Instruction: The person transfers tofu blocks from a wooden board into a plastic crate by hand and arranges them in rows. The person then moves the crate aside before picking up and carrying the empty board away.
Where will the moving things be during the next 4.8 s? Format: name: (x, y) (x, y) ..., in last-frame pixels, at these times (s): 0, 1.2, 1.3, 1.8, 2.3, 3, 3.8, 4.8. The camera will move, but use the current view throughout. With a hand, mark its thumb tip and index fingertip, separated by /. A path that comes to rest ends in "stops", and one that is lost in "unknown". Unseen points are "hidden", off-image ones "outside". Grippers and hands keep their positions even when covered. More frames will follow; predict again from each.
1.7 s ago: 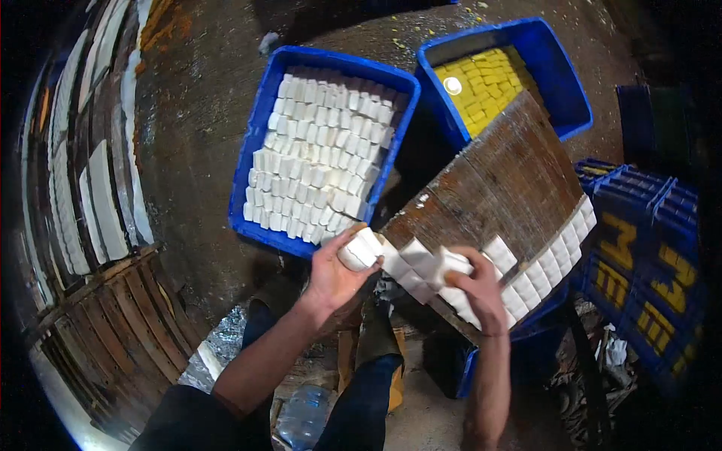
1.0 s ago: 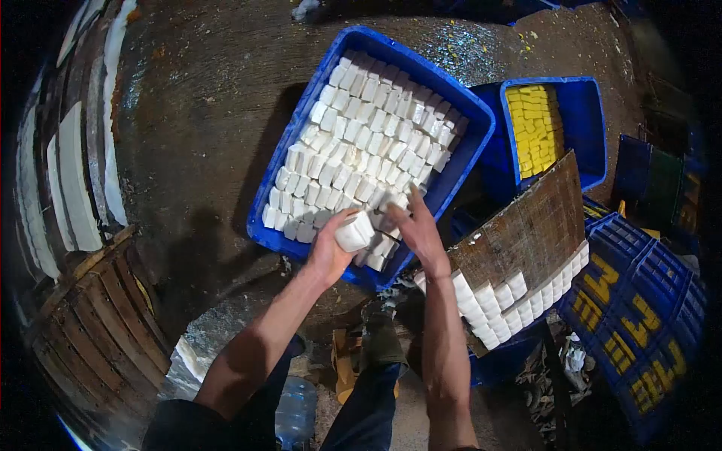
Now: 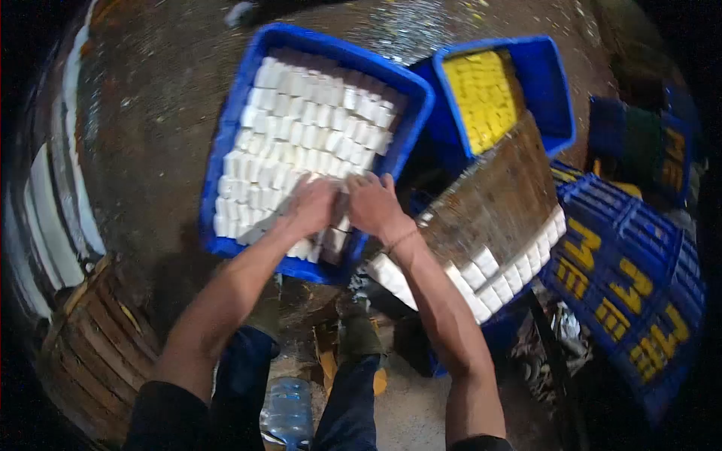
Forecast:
stack of white tofu blocks: hidden (477, 289) (478, 290) (472, 300) (452, 287) (421, 282) (226, 218) (237, 202)
stack of white tofu blocks: (485, 263) (485, 263) (485, 263) (485, 263) (484, 269) (468, 282) hidden hidden
left hand: (323, 206)/(339, 190) (366, 209)/(386, 182) (403, 231)/(416, 202) (466, 285)/(473, 279) (451, 273)/(458, 265) (412, 268)/(425, 260) (209, 205)/(226, 193) (225, 189)/(236, 186)
right hand: (349, 203)/(348, 186) (475, 297)/(486, 280) (476, 299)/(486, 279) (486, 305)/(487, 281) (488, 277)/(495, 261) (470, 294)/(475, 273) (239, 142)/(255, 133) (286, 151)/(303, 137)

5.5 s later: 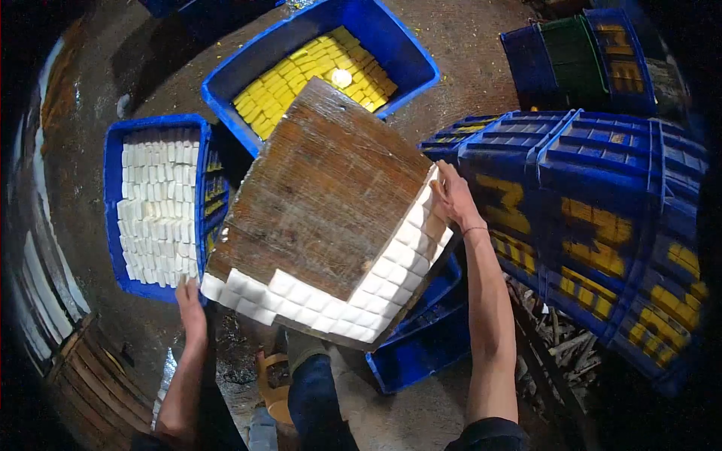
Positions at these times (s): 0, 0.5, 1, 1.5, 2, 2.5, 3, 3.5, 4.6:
stack of white tofu blocks: (434, 176) (428, 200) (427, 223) (366, 247) (348, 252) (226, 276) (124, 265) (133, 236) hidden
stack of white tofu blocks: hidden hidden hidden (417, 221) (401, 245) (286, 260) (150, 215) hidden hidden
left hand: (190, 281)/(184, 277) (222, 243)/(216, 234) (388, 221)/(389, 217) (351, 233)/(360, 224) (335, 241)/(343, 229) (206, 266)/(218, 254) (115, 261)/(120, 250) (125, 226)/(140, 222) (168, 217)/(169, 203)
right hand: (433, 182)/(438, 164) (426, 210)/(433, 185) (427, 240)/(428, 214) (414, 228)/(419, 208) (402, 256)/(408, 228) (279, 273)/(279, 241) (140, 210)/(155, 198) (123, 238)/(131, 216) (325, 241)/(334, 225)

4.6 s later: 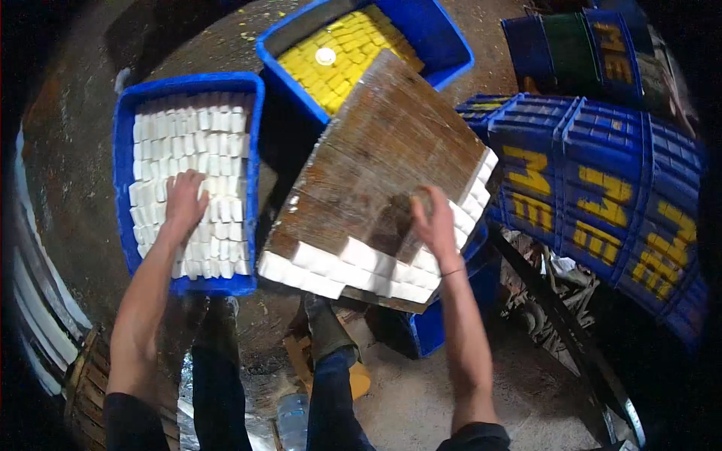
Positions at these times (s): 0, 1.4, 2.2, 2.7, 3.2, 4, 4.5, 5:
stack of white tofu blocks: hidden (435, 264) (399, 261) (360, 272) (189, 275) (190, 175) hidden hidden
stack of white tofu blocks: hidden hidden (425, 262) (424, 273) (213, 208) hidden hidden hidden
left hand: (204, 194)/(204, 178) (422, 248)/(427, 240) (389, 251)/(394, 242) (340, 265)/(353, 249) (169, 270)/(181, 254) (181, 173)/(197, 183) (213, 194)/(213, 182) (244, 201)/(245, 179)
right hand: (414, 201)/(420, 187) (445, 275)/(441, 247) (425, 272)/(433, 250) (427, 279)/(424, 260) (209, 214)/(207, 200) (188, 189)/(190, 177) (214, 195)/(227, 183) (428, 192)/(433, 173)

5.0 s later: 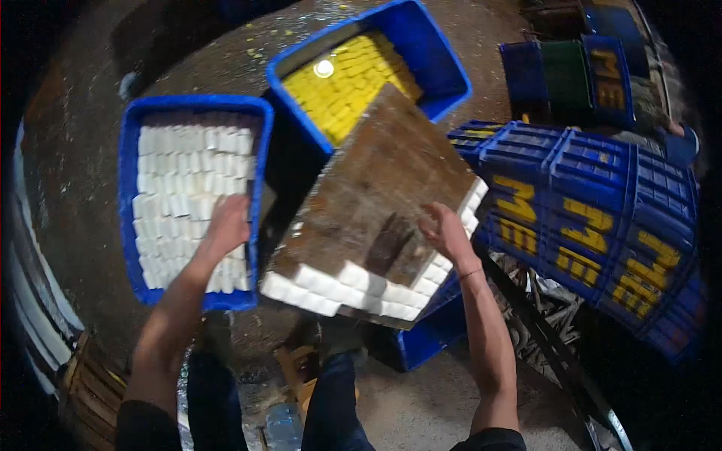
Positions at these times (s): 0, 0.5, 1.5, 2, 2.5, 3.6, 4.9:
stack of white tofu blocks: hidden (479, 192) (465, 226) (446, 228) (424, 244) (135, 232) hidden
stack of white tofu blocks: hidden hidden (481, 216) (469, 232) (457, 240) hidden hidden
left hand: (249, 222)/(251, 202) (240, 219)/(241, 182) (459, 212)/(463, 210) (439, 216)/(443, 210) (416, 236)/(417, 225) (123, 223)/(130, 212) (167, 189)/(168, 170)
right hand: (422, 223)/(427, 205) (480, 198)/(483, 186) (482, 226)/(478, 209) (472, 236)/(469, 224) (457, 250)/(459, 228) (136, 191)/(157, 161) (447, 242)/(452, 228)

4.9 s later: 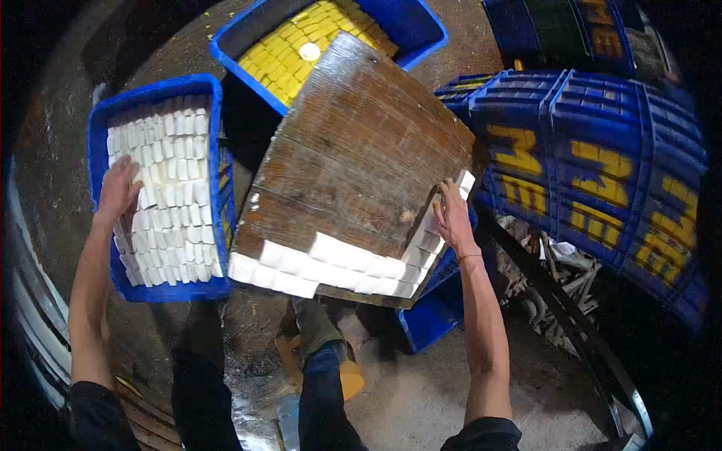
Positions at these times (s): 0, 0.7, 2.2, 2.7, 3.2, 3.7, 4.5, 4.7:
stack of white tofu blocks: hidden (435, 229) (386, 257) (282, 266) (118, 241) (129, 187) hidden hidden
stack of white tofu blocks: hidden hidden (417, 264) (390, 268) (133, 172) hidden hidden hidden
left hand: (134, 183)/(133, 164) (344, 218)/(336, 197) (376, 249)/(382, 237) (254, 264)/(269, 240) (104, 244)/(115, 224) (103, 179)/(136, 176) (170, 180)/(169, 164) (166, 178)/(160, 158)
right hand: (437, 203)/(442, 186) (435, 237)/(440, 214) (419, 275)/(422, 255) (390, 281)/(380, 256) (122, 178)/(141, 164) (121, 201)/(131, 184) (347, 179)/(356, 156) (464, 177)/(468, 161)

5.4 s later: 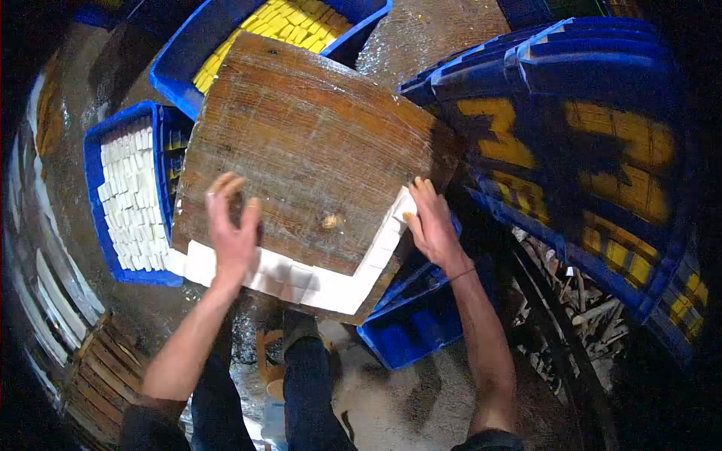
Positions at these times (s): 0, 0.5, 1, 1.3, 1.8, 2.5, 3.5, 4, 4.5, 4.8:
stack of white tofu blocks: (406, 205) (382, 236) (322, 232) (315, 237) (194, 246) (113, 217) hidden hidden hidden hidden
stack of white tofu blocks: hidden hidden (395, 233) (379, 248) (292, 251) (135, 186) hidden hidden hidden hidden
stack of white tofu blocks: hidden hidden hidden hidden hidden hidden (262, 276) (365, 271) (360, 289) (363, 301)
left hand: (254, 202)/(242, 182) (365, 219)/(379, 214) (306, 223)/(319, 208) (298, 227)/(312, 214) (176, 242)/(190, 223) (105, 212)/(115, 200) (158, 195)/(164, 173) (143, 238)/(134, 209) (278, 301)/(271, 274) (338, 302)/(338, 287)
right hand: (403, 216)/(414, 188) (387, 248)/(393, 221) (393, 242)/(396, 222) (380, 258)/(390, 231) (290, 266)/(289, 233) (121, 180)/(140, 163) (248, 214)/(266, 193) (370, 281)/(374, 264) (359, 303)/(365, 279) (362, 314)/(364, 290)

